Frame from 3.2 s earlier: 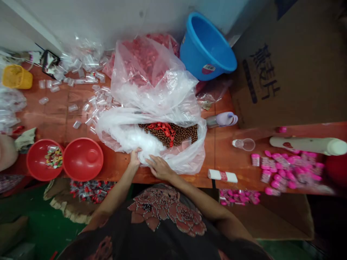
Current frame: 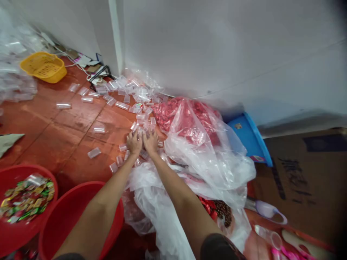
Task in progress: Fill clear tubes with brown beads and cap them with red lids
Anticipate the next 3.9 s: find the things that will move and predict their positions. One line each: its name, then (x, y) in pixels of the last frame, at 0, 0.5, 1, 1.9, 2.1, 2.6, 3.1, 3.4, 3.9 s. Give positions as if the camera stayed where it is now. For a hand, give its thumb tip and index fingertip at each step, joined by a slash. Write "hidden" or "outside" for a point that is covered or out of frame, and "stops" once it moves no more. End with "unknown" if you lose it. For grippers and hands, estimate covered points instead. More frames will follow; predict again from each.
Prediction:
white plastic bag of beads: (184, 209) (184, 209) (184, 209) (196, 216) (188, 214) (188, 214) (188, 214) (188, 214) (203, 222)
bunch of clear tubes: (143, 131) (144, 134) (237, 237) (181, 193) (181, 193) (181, 193) (181, 193) hidden hidden
bunch of clear tubes: hidden hidden (149, 156) (149, 156) (149, 156) (151, 146) (183, 168) (198, 209) (181, 186)
right hand: (143, 132)/(148, 128) (148, 134)/(147, 128) (236, 250)/(270, 247) (190, 176)/(183, 172) (160, 155)/(161, 147) (152, 157)/(151, 135) (177, 183)/(180, 150) (197, 219)/(197, 191) (187, 191)/(181, 182)

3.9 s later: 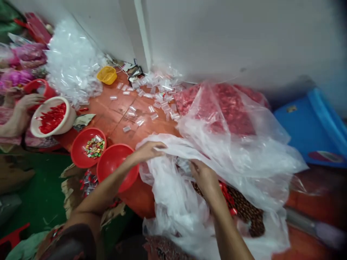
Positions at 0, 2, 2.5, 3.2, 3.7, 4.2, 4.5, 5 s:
white plastic bag of beads: (203, 199) (184, 169) (188, 177) (194, 213) (193, 233) (194, 231) stops
red lid: hidden hidden hidden hidden hidden hidden (214, 209) (224, 233)
left hand: (163, 154)/(167, 146) (203, 184)/(201, 177) (204, 179)/(192, 158) (171, 207)/(172, 197) (178, 219)/(179, 206) (180, 217)/(180, 210) (189, 197)/(192, 193) (184, 192)/(189, 187)

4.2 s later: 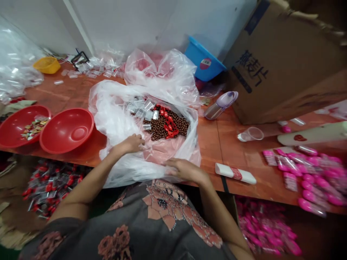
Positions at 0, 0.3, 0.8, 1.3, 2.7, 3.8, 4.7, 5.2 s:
white plastic bag of beads: (147, 132) (140, 125) stops
clear plastic tube: hidden hidden (144, 123) (154, 126) (162, 128) (160, 133) (159, 136) (160, 137)
red lid: hidden (167, 127) (175, 134) (171, 149) (174, 129) (164, 128) (162, 131) (163, 131)
left hand: (144, 147)/(144, 145) (148, 129)/(150, 127) (145, 130)/(148, 126) (155, 126)/(152, 127) (161, 130)/(162, 124) (161, 135)/(163, 130) (162, 138)/(166, 128) (162, 138)/(167, 129)
right hand: (166, 172)/(162, 164) (166, 131)/(167, 125) (174, 136)/(175, 130) (175, 152)/(169, 149) (175, 133)/(175, 125) (168, 132)/(166, 126) (169, 141)/(164, 138) (169, 139)/(166, 135)

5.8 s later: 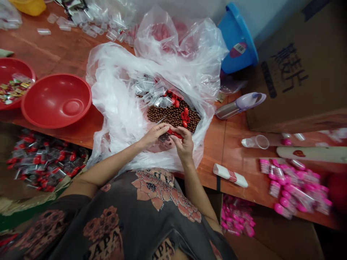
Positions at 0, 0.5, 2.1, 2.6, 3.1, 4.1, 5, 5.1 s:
red plastic bowl: (57, 100) (57, 100) (57, 100) (59, 89) (68, 107) stops
clear plastic tube: (166, 136) (162, 133) hidden hidden (91, 115) stops
red lid: (172, 131) (166, 128) hidden hidden (96, 116) stops
clear plastic tube: hidden hidden hidden (166, 101) (166, 115) (172, 113) (174, 115) (173, 116)
left hand: (170, 127)/(174, 128) (163, 120)/(173, 121) (78, 117)/(81, 113) (74, 98)/(69, 94) unknown
right hand: (172, 135)/(177, 127) (167, 136)/(168, 124) (158, 135)/(153, 128) (165, 105)/(169, 97) (165, 114)/(169, 111) (186, 122)/(186, 117) (198, 119)/(197, 117) (197, 120)/(197, 118)

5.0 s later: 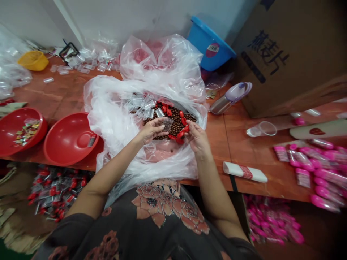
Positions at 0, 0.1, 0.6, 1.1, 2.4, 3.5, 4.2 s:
clear plastic tube: (166, 124) (166, 126) (173, 133) (172, 135) (164, 138) (164, 142) (167, 149)
red lid: (185, 130) (184, 129) (177, 127) (174, 129) (172, 137) (164, 134) (169, 141)
left hand: (166, 126)/(168, 119) (166, 128)/(166, 121) (174, 135)/(176, 128) (175, 138)/(176, 132) (167, 130)/(166, 135) (158, 127)/(168, 123) (168, 132)/(174, 136)
right hand: (189, 124)/(189, 121) (189, 125)/(189, 122) (182, 127)/(179, 122) (180, 134)/(179, 127) (174, 134)/(172, 127) (162, 149)/(167, 129) (166, 154)/(172, 135)

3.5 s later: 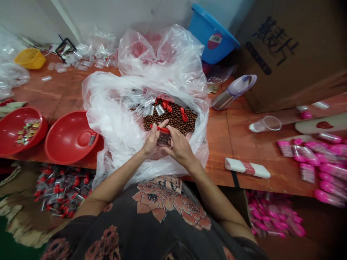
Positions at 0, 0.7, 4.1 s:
clear plastic tube: (164, 139) (167, 146) hidden
red lid: (164, 131) (169, 138) hidden
left hand: (157, 124)/(168, 120) (168, 129)/(174, 133) (151, 172)/(157, 164)
right hand: (162, 146)/(167, 125) (167, 152)/(173, 132) (216, 178)/(212, 177)

